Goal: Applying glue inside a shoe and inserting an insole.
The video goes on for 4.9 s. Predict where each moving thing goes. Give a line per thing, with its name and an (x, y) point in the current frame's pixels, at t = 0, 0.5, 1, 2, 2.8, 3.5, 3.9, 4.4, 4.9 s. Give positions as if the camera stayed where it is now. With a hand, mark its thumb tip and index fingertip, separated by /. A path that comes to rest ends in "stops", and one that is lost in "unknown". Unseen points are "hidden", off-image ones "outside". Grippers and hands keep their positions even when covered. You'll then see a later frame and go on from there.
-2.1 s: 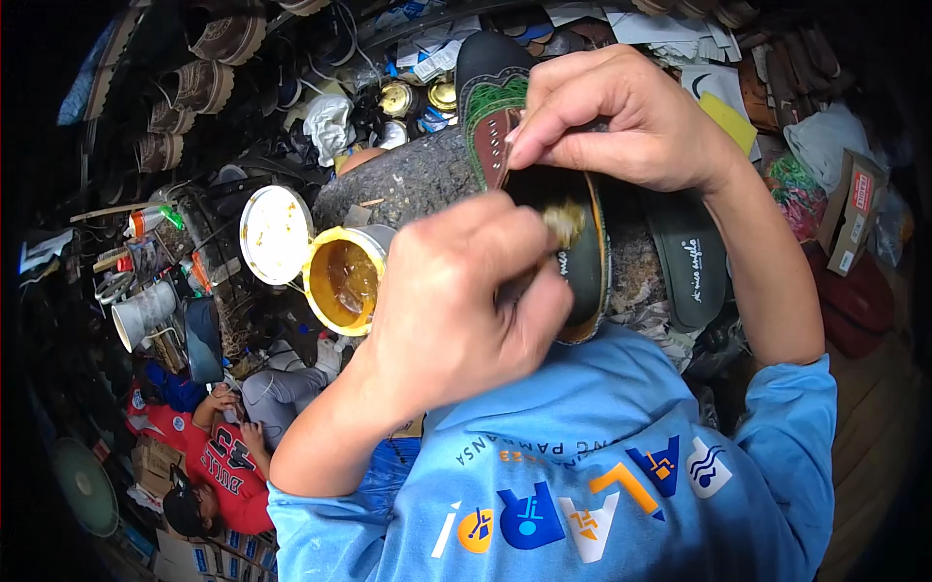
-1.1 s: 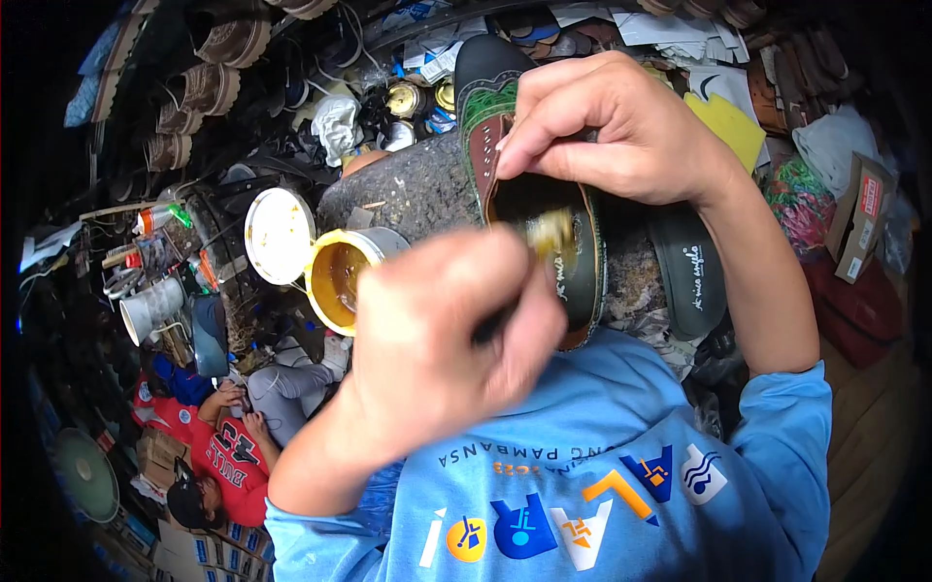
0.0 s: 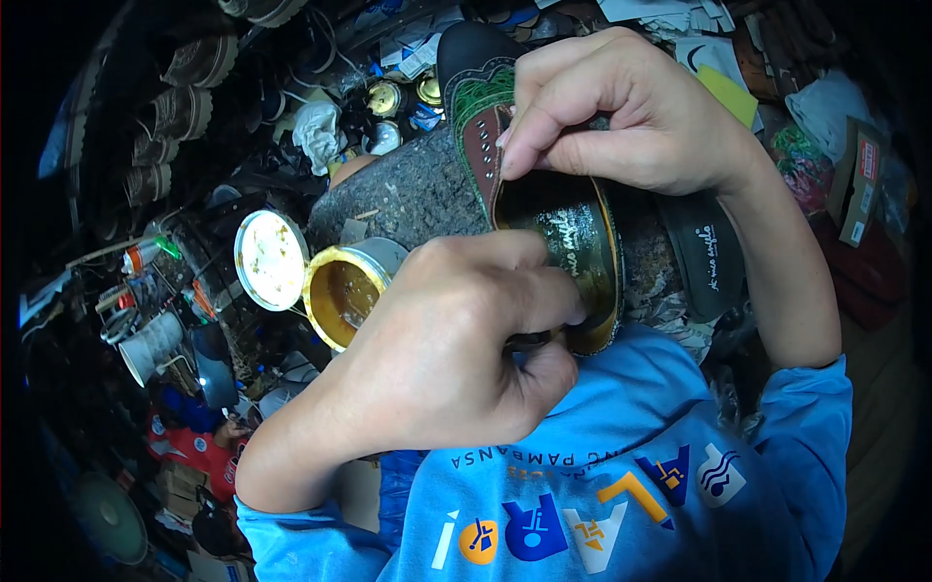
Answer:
yellow-handled glue brush: (532, 340) (542, 319) (531, 241) (559, 263) (560, 314) (553, 245) (562, 313) (384, 338) (239, 352)
green and brown brogue shoe: (527, 189) (551, 197) (548, 190) (535, 184) (539, 187) (522, 183) (521, 184) (511, 140) (550, 193)
left hand: (527, 334)/(559, 308) (511, 341)/(566, 317) (514, 334)/(552, 280) (531, 354)/(577, 322) (541, 351)/(571, 327) (554, 270)/(556, 261) (563, 313)/(569, 306) (518, 313)/(562, 293) (166, 416)/(179, 376)
right hand: (549, 158)/(522, 163) (544, 162)/(499, 168) (532, 161)/(500, 164) (538, 159)/(506, 166) (526, 162)/(496, 166) (540, 162)/(515, 164) (548, 163)/(524, 161) (543, 155)/(514, 155) (607, 262)/(636, 126)

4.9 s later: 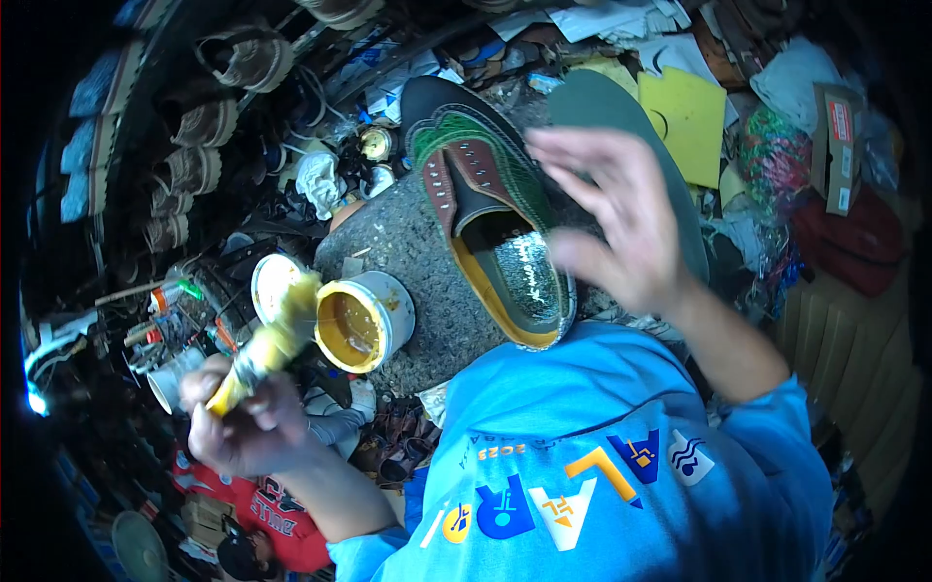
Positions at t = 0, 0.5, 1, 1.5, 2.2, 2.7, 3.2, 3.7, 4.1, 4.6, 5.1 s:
yellow-handled glue brush: (255, 361) (165, 425) (206, 376) (234, 364) (264, 382) (305, 370) (330, 329) (371, 424) (245, 445) (157, 496) (259, 502)
green and brown brogue shoe: (488, 211) (560, 181) hidden hidden hidden hidden hidden hidden hidden hidden hidden
green and brown brogue shoe: hidden hidden hidden hidden hidden (447, 217) (429, 248) (429, 248) (437, 256) (444, 246) (457, 242)
left hand: (192, 412)/(205, 379) (164, 445)/(173, 440) (192, 429)/(210, 425) (213, 421)/(224, 406) (260, 424)/(247, 411) (285, 388)/(286, 390) (305, 334)/(319, 340) (311, 387)/(327, 408) (191, 450)/(214, 456) (173, 556)/(146, 535) (256, 556)/(223, 534)
right hand: (545, 262)/(560, 139) (620, 301)/(675, 245) unknown

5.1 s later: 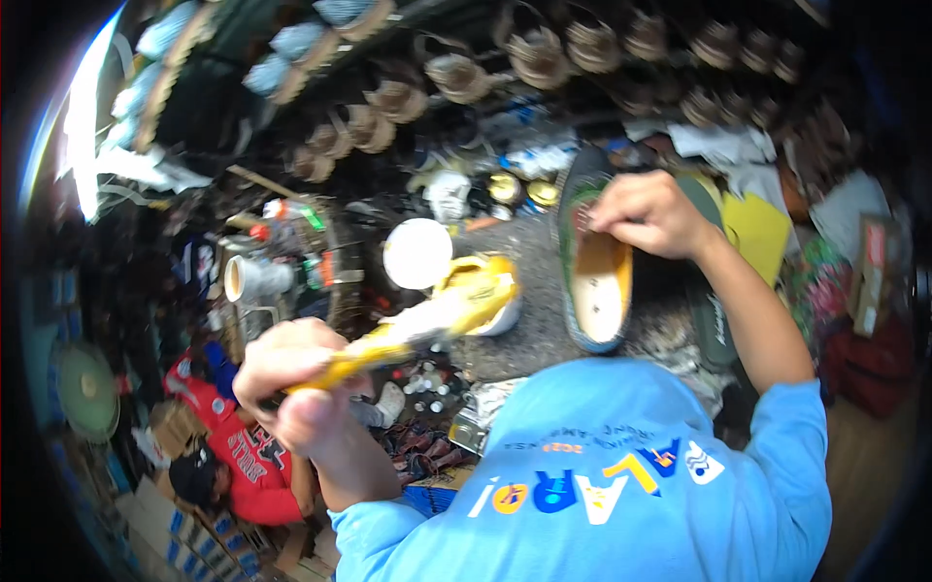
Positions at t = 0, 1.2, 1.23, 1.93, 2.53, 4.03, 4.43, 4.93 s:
yellow-handled glue brush: (400, 335) (584, 256) (586, 258) (588, 294) (583, 309) hidden hidden hidden
green and brown brogue shoe: (594, 250) (601, 233) (602, 232) (584, 228) (586, 223) (600, 242) (602, 252) (604, 256)
left hand: (339, 391)/(332, 348) (586, 276)/(583, 279) (584, 267)/(579, 271) (589, 299)/(590, 300) (576, 310)/(598, 302) (584, 272)/(578, 275) (578, 280)/(573, 277) (591, 262)/(592, 253)
right hand: (617, 229)/(601, 226) (612, 227)/(592, 225) (612, 227)/(592, 225) (626, 230)/(607, 227) (620, 234)/(602, 228) (611, 215)/(597, 211) (612, 209)/(597, 204) (608, 211)/(594, 204)

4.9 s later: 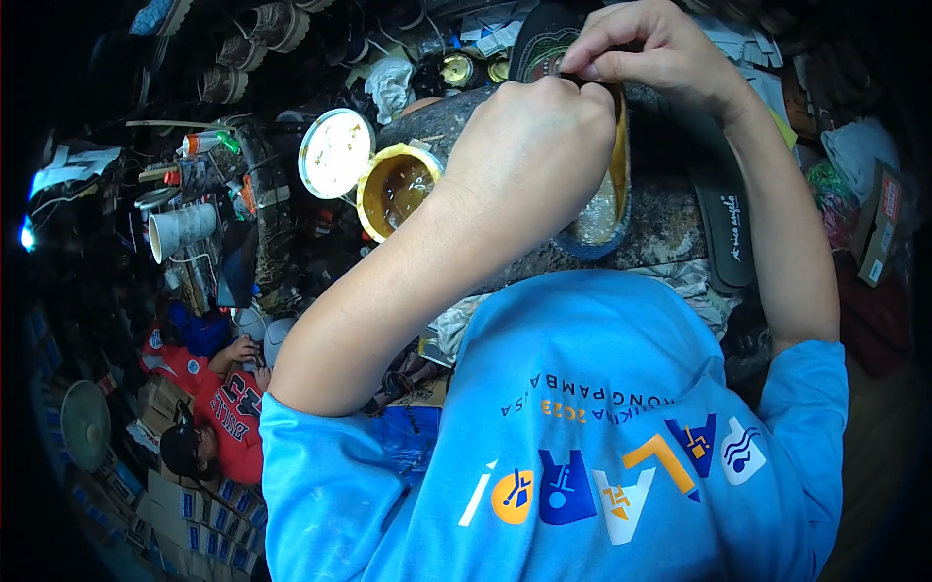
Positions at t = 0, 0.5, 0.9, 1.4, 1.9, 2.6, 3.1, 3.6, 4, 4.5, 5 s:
yellow-handled glue brush: hidden hidden hidden (562, 176) (531, 127) (547, 204) (550, 197) (553, 190) (555, 185) (498, 209) (381, 203)
green and brown brogue shoe: (590, 131) (572, 112) (573, 128) (565, 132) (577, 128) (550, 139) (571, 131) (567, 132) (553, 129) (571, 123) (586, 133)
left hand: (568, 142)/(569, 129) (583, 155)/(572, 151) (556, 136)/(544, 131) (574, 241)/(554, 221) (547, 176)/(537, 166) (547, 287)/(541, 275) (558, 159)/(549, 147) (534, 135)/(526, 148) (575, 254)/(553, 244) (406, 294)/(411, 233) (343, 257)/(358, 241)
right hand: (590, 73)/(568, 64) (568, 67)/(542, 61) (567, 62)/(540, 59) (580, 75)/(549, 70) (604, 89)/(554, 65) (564, 76)/(529, 80) (566, 82)/(540, 74) (560, 81)/(531, 76) (572, 83)/(536, 80) (597, 84)/(568, 81) (680, 127)/(671, 73)

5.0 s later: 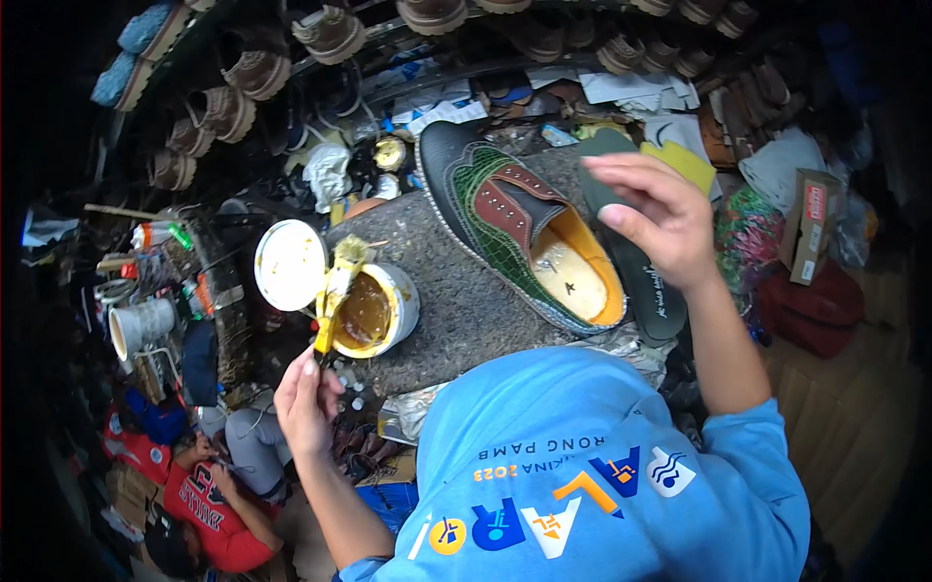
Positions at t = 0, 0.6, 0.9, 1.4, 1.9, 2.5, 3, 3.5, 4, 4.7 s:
yellow-handled glue brush: (332, 303) (338, 298) (342, 294) (354, 285) stops
green and brown brogue shoe: (517, 230) (517, 230) (523, 254) (533, 292) (578, 293) hidden hidden (482, 186) (483, 188) (474, 188)
dark green insole: (638, 240) (644, 232) (618, 180) (458, 213) (424, 192) (466, 217) (409, 125) (510, 238) (508, 283) (477, 235)
left hand: (305, 361)/(315, 342) (423, 250)/(407, 244) (579, 294)/(629, 273) (382, 299)/(405, 225) (516, 312)/(506, 300) (547, 335)/(536, 330) (542, 292)/(571, 244) (467, 287)/(484, 265) (473, 287)/(538, 252) (583, 321)/(509, 274)
right hand: (604, 221)/(595, 172) (661, 307)/(688, 264) (706, 337)/(761, 257) (559, 351)/(586, 325) (568, 358)/(600, 301) (593, 346)/(616, 300) (578, 344)/(591, 338) (487, 326)/(484, 308) (499, 317)/(489, 298) (470, 343)/(456, 331)

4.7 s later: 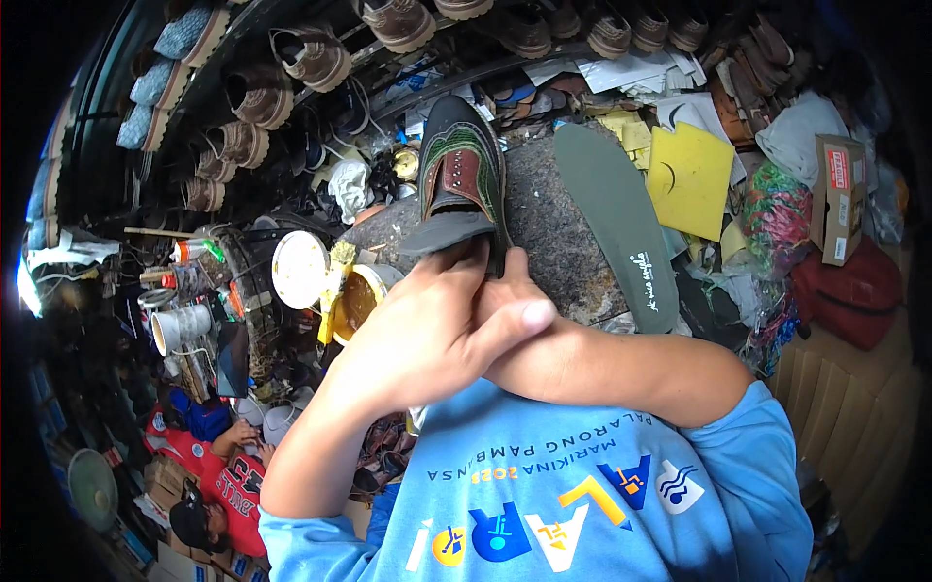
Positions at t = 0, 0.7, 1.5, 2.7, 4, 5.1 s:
green and brown brogue shoe: (462, 189) (467, 181) (470, 180) (478, 169) (481, 174) (498, 208)
dark green insole: (451, 233) (458, 192) hidden hidden hidden (509, 260)
left hand: (535, 309)/(480, 267) (552, 181)/(507, 257) (503, 224)/(500, 217) (501, 165)/(504, 142) (434, 178)/(434, 159) (480, 319)/(489, 290)
right hand: (454, 336)/(446, 325) (470, 309)/(463, 291) (472, 313)/(465, 299) (478, 300)/(481, 294) (465, 304)/(468, 304) (530, 343)/(531, 333)

